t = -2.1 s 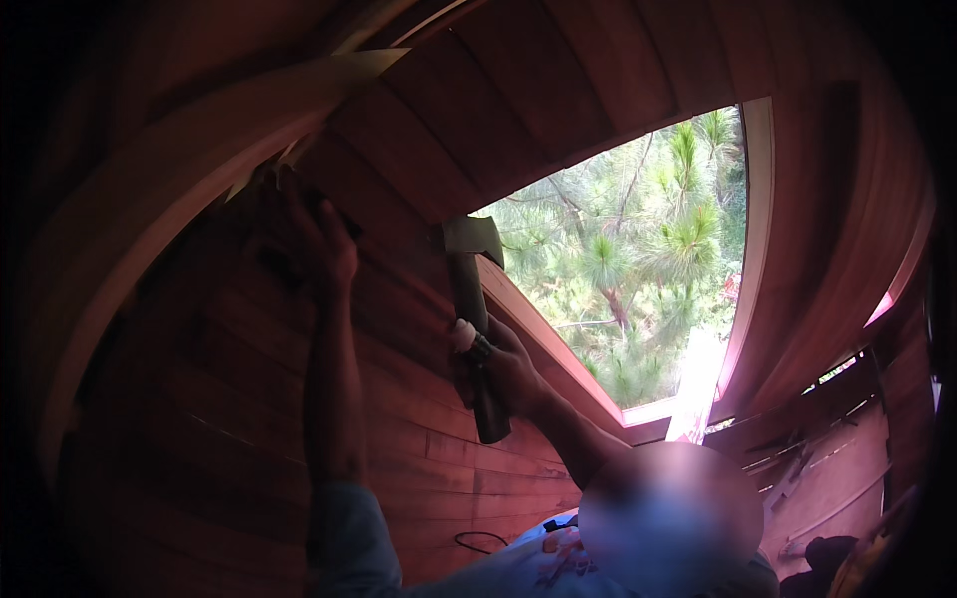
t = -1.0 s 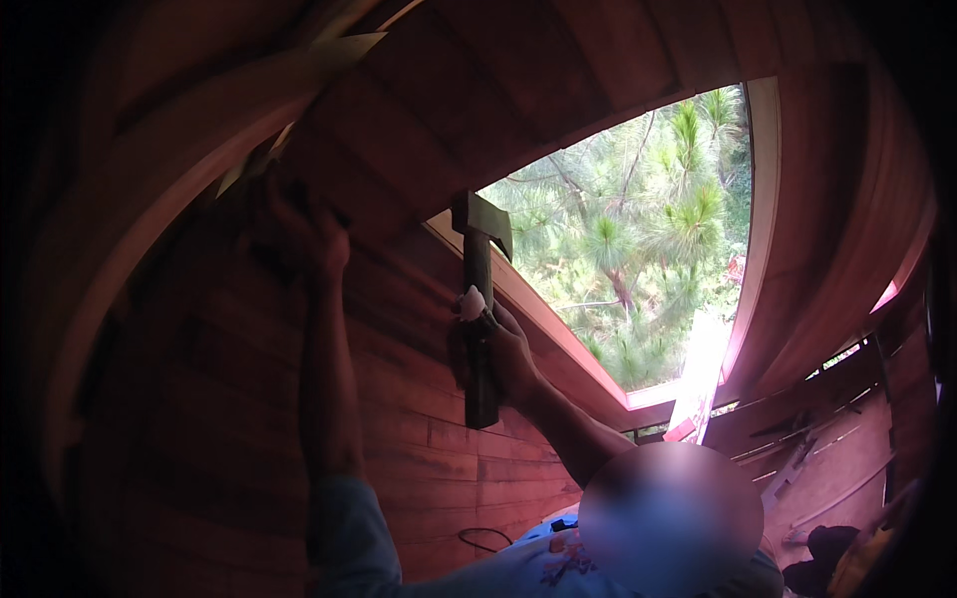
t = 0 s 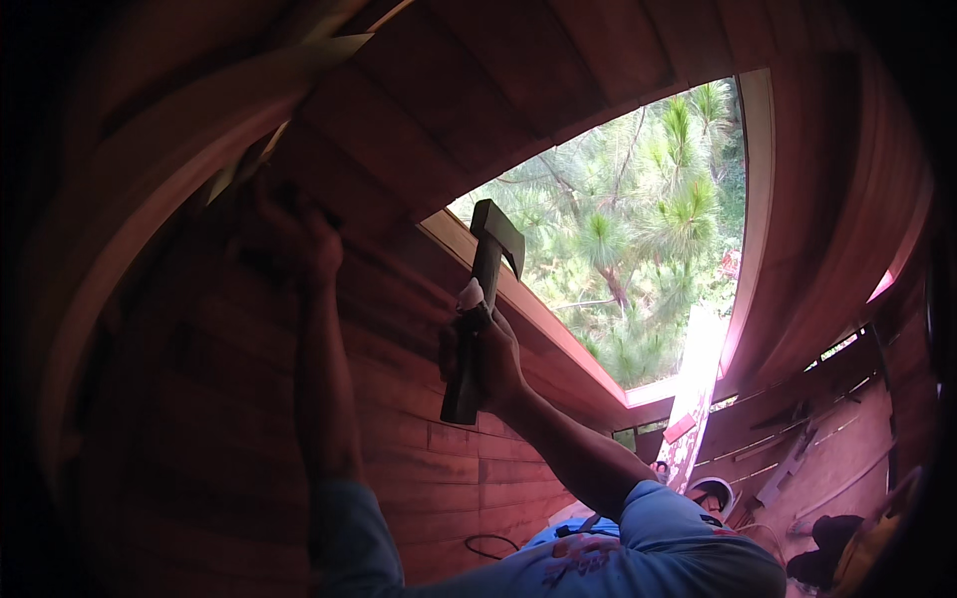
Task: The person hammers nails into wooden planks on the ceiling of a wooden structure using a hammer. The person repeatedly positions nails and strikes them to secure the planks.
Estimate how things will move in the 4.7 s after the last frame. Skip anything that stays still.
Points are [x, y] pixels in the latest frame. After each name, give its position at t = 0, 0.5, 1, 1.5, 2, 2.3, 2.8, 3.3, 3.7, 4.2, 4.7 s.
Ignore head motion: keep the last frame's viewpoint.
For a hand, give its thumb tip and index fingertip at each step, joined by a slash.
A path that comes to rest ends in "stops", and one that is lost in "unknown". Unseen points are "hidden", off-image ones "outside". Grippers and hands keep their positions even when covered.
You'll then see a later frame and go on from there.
hatchet-style hammer with dark handle: [478, 306] [440, 328] [452, 318] [548, 387] [635, 419] [652, 425] [658, 451] [705, 464] [712, 485] [715, 500] [725, 514]
left hand: [306, 192]/[254, 174] [301, 193]/[259, 174] [299, 191]/[251, 176] [316, 208]/[266, 199] [389, 211]/[396, 199] [389, 216]/[387, 199] [420, 216]/[407, 193] [387, 190]/[381, 174] [386, 194]/[383, 177] [446, 224]/[455, 216] [566, 298]/[571, 292]
right hand: [469, 302]/[456, 314] [430, 324]/[426, 338] [443, 318]/[438, 327] [521, 397]/[534, 396] [619, 424]/[622, 424] [639, 429]/[639, 430] [636, 448]/[639, 452] [694, 455]/[695, 453] [705, 472]/[703, 470] [707, 496]/[705, 492] [719, 508]/[713, 506]

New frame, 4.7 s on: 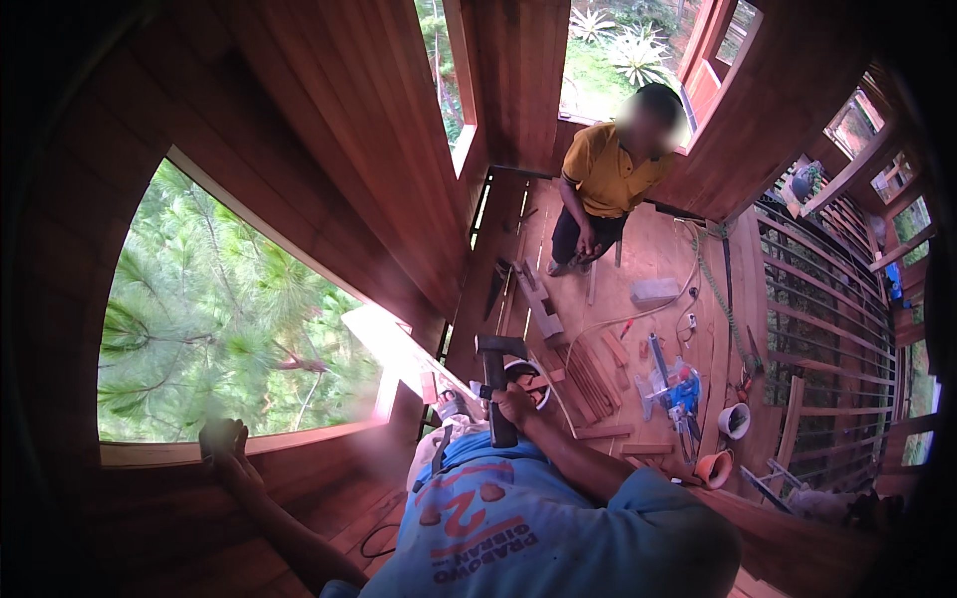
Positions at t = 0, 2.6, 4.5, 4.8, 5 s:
left hand: [211, 428]/[213, 420] [84, 385]/[80, 368] [107, 501]/[95, 482] [150, 434]/[153, 420] [287, 356]/[295, 353]

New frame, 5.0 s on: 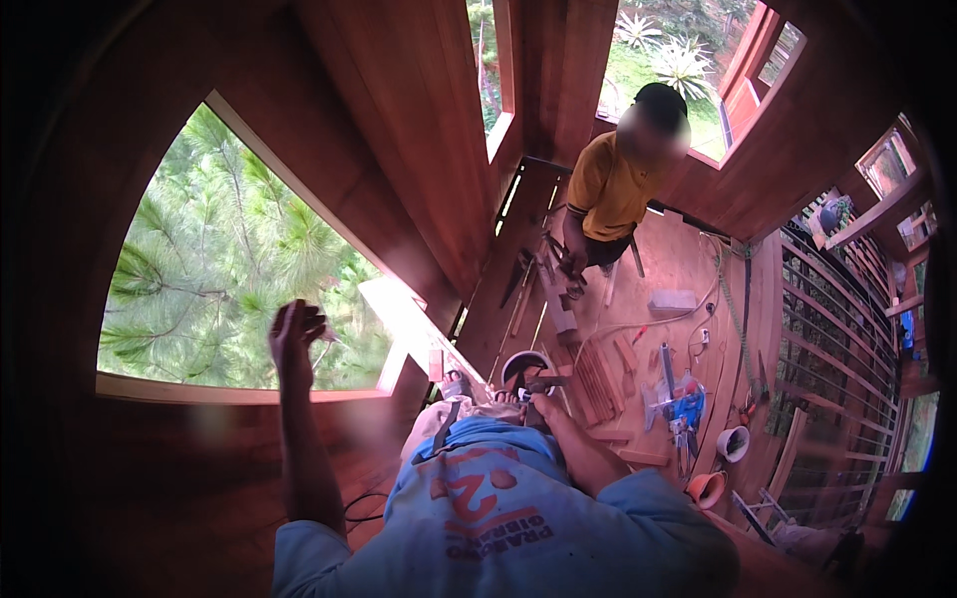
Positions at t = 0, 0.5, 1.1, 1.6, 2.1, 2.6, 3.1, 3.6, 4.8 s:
hatchet-style hammer with dark handle: hidden hidden [575, 403] [555, 326] [564, 302] [545, 269] hidden hidden hidden
metal pincers: [562, 259] [562, 259] [518, 213] [411, 242] [313, 316] [169, 391] [150, 392] [130, 363] [143, 373]
left hand: [295, 306]/[303, 306] [524, 318]/[518, 313] [537, 293]/[533, 293] [437, 331]/[441, 334] [373, 367]/[376, 368] [293, 353]/[298, 348] [159, 380]/[170, 365] [130, 371]/[135, 353] unknown

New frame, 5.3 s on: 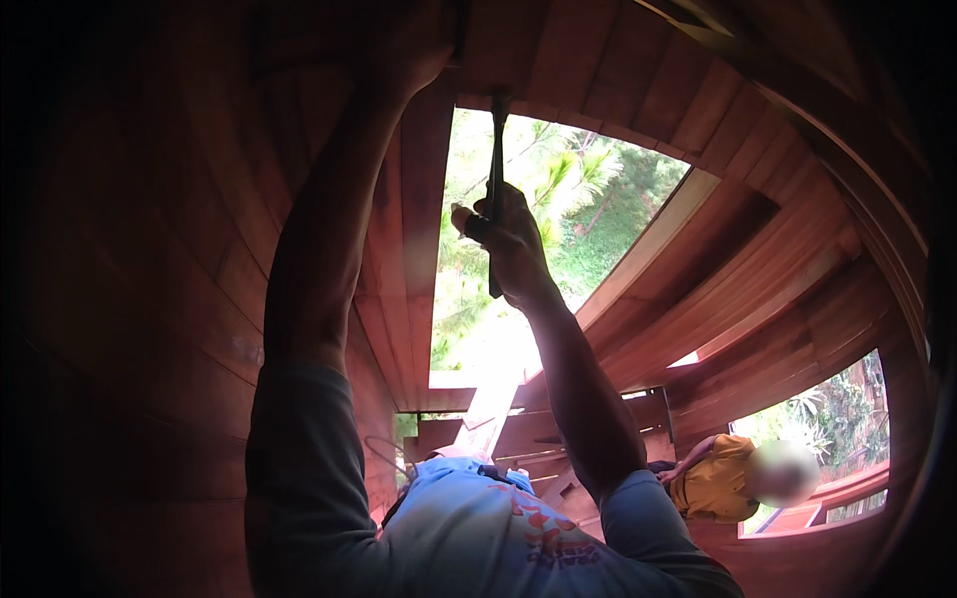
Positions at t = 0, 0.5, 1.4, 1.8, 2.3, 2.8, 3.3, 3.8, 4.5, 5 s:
metal pincers: [496, 191] [496, 190] [496, 191] [494, 194] [491, 197] [494, 186] [486, 177] [487, 189] [477, 166] [508, 183]
left hand: outside outside [433, 70]/[443, 52] [418, 66]/[443, 39] [422, 62]/[446, 36] [450, 70]/[441, 56] [455, 71]/[453, 57] [443, 69]/[449, 59] [439, 76]/[436, 58] [442, 74]/[431, 53]
right hand: [457, 207]/[480, 188] [455, 210]/[479, 193] [461, 206]/[482, 198] [456, 208]/[471, 188] [458, 203]/[469, 208] [460, 207]/[481, 173] [448, 191]/[478, 163] [448, 201]/[471, 193] [456, 191]/[490, 155] [510, 217]/[530, 199]

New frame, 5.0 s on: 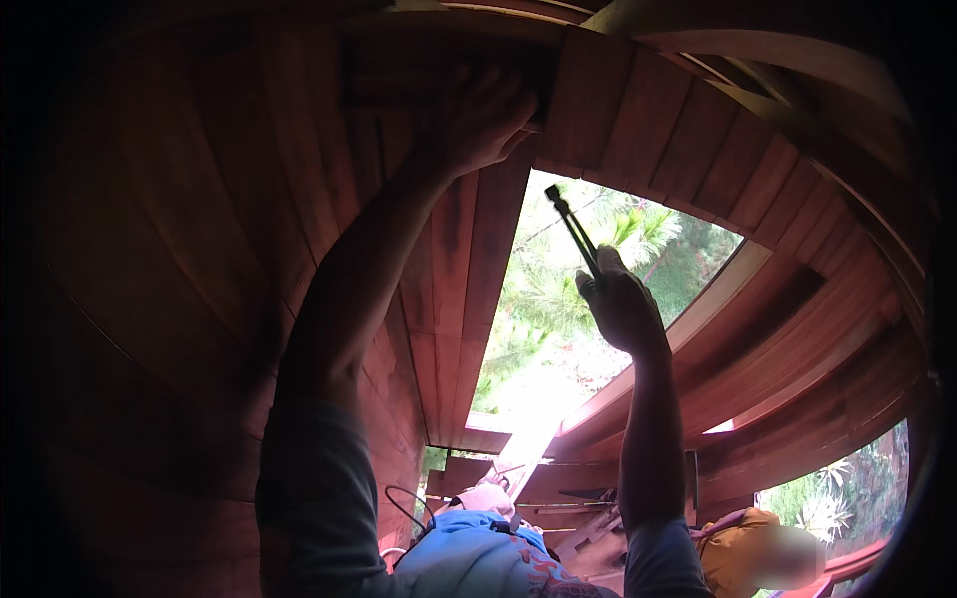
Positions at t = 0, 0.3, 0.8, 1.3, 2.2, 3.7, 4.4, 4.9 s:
metal pincers: [580, 242] [528, 351] [555, 462] [549, 476] [552, 534] [577, 530] [590, 530] [586, 483]
left hand: [527, 126]/[519, 103] [522, 126]/[513, 92] [528, 129]/[514, 90] [529, 129]/[515, 96] [517, 121]/[505, 98] [507, 120]/[500, 85] [580, 362]/[566, 314] [599, 494]/[591, 472]
right hand: [578, 277]/[599, 260] [528, 385]/[525, 369] [546, 481]/[540, 471] [539, 494]/[537, 482] [540, 555]/[538, 541] [561, 551]/[560, 533] [569, 552]/[572, 532] [568, 503]/[569, 494]

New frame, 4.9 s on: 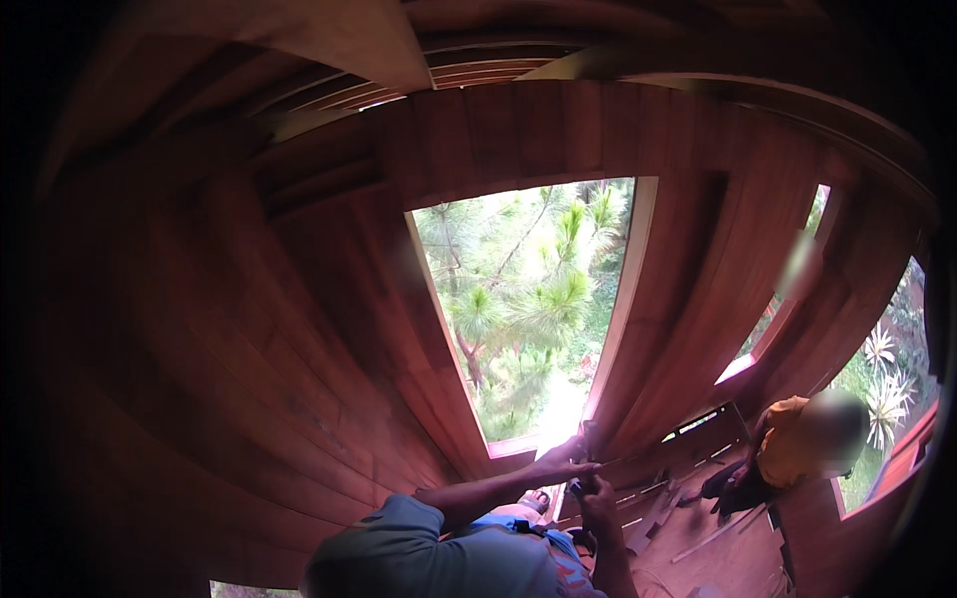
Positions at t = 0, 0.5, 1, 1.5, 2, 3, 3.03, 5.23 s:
metal pincers: [583, 460] [553, 459] [583, 451] [593, 474] [590, 464] [595, 494] [596, 500] [604, 504]
left hand: [597, 465]/[589, 449] [565, 446]/[566, 445] [592, 447]/[591, 457] [613, 455]/[611, 465] [603, 440]/[601, 449] [587, 464]/[583, 465] [587, 465]/[583, 467] [689, 536]/[803, 452]
right hand: [572, 484]/[572, 475] [553, 489]/[554, 477] [597, 524]/[599, 514] [598, 507]/[591, 504] [557, 508]/[584, 470] [567, 511]/[559, 506] [571, 515]/[562, 513] [585, 515]/[572, 520]

